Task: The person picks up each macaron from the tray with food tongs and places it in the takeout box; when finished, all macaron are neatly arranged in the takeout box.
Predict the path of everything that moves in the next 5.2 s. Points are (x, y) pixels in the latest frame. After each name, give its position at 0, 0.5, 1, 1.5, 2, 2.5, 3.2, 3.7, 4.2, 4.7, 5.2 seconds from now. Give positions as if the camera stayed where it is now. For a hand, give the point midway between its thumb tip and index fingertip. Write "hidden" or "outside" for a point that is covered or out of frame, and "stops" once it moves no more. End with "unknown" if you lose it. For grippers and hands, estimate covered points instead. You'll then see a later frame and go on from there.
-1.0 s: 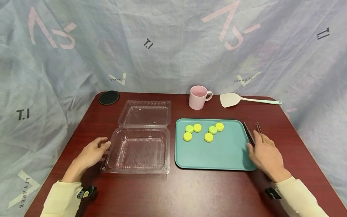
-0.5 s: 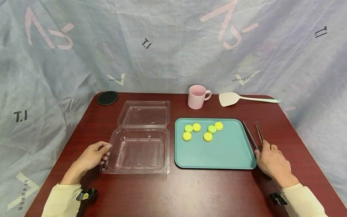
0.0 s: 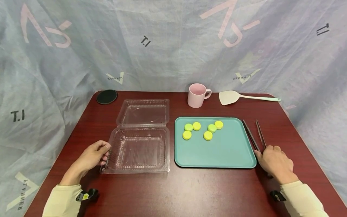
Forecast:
metal food tongs: (258, 142) (258, 142) (261, 140) (263, 141) (264, 134) (251, 138) (241, 140) (240, 142) (240, 142) (240, 139) (232, 137)
yellow macaron: (219, 125) (219, 125) (219, 125) (219, 125) (219, 125) (219, 125) (219, 125) (219, 124) (220, 124) (219, 122) (209, 120)
right hand: (265, 153) (266, 152) (270, 150) (274, 152) (271, 145) (260, 148) (252, 150) (250, 152) (251, 152) (251, 150) (243, 149)

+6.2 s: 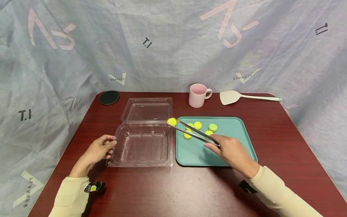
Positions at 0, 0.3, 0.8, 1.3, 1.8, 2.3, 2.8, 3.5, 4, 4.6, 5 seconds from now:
metal food tongs: (196, 133) (188, 136) (179, 138) (167, 139) (157, 140) (151, 140) (150, 139) (153, 137) (174, 134) (197, 135) (208, 142)
yellow macaron: (172, 122) (164, 126) (155, 130) (143, 135) (135, 137) (130, 139) stops
right hand: (211, 147) (202, 147) (194, 148) (182, 148) (171, 146) (165, 147) (163, 147) (170, 145) (189, 146) (211, 148) (223, 154)

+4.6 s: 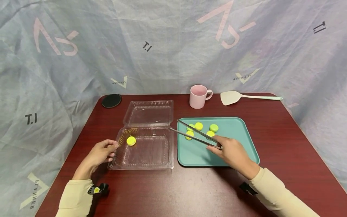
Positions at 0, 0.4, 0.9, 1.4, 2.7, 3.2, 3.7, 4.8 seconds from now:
metal food tongs: (198, 135) (209, 142) (214, 147) (214, 147) (184, 140) (170, 147) (161, 149) (150, 155)
yellow macaron: (189, 135) (189, 135) (189, 135) (189, 135) (159, 131) (144, 143) (136, 147) (129, 156)
right hand: (212, 148) (224, 154) (229, 158) (228, 158) (202, 151) (187, 155) (177, 153) (168, 160)

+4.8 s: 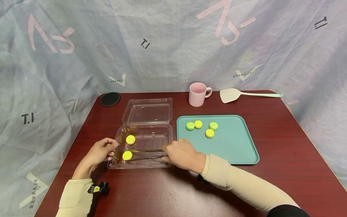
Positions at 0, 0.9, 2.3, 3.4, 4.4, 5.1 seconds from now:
metal food tongs: (150, 154) (164, 146) (233, 136) (236, 139) (228, 132) (195, 130)
clear plastic takeout box: (145, 135) (146, 133) (148, 127) stops
yellow macaron: (127, 156) (132, 147) stops
green macaron: (214, 126) (214, 126) (214, 126) (214, 126) (202, 119) (169, 123)
left hand: (119, 144) (120, 143) (123, 132) (125, 128) stops
right hand: (167, 159) (181, 153) (247, 149) (251, 151) (241, 142) (212, 141)

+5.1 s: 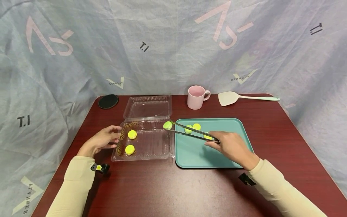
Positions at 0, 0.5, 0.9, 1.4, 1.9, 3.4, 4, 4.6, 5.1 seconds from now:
metal food tongs: (194, 133) (177, 135) (172, 134) (170, 135) (169, 135) (200, 133) (210, 137) (209, 136) (206, 131)
green macaron: (168, 125) (153, 131) (149, 132) stops
green macaron: (189, 129) (189, 129) (189, 129) (189, 129) (189, 129) (189, 129) (189, 129) (188, 127) (183, 122)
right hand: (210, 144) (192, 142) (187, 140) (184, 142) (183, 141) (217, 145) (224, 146) (222, 144) (219, 140)

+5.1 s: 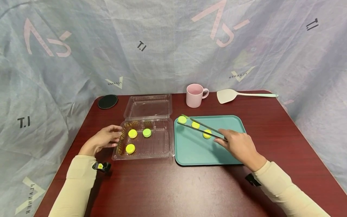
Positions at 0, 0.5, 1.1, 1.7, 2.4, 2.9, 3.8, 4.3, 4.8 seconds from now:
metal food tongs: (205, 129) (192, 132) (178, 138) (169, 147) (168, 148) (167, 145) (187, 134) (201, 132) (212, 133)
green macaron: (182, 120) (168, 125) (154, 134) (146, 147) stops
right hand: (218, 137) (206, 140) (195, 145) (187, 151) (184, 152) (184, 150) (202, 145) (217, 144) (227, 146)

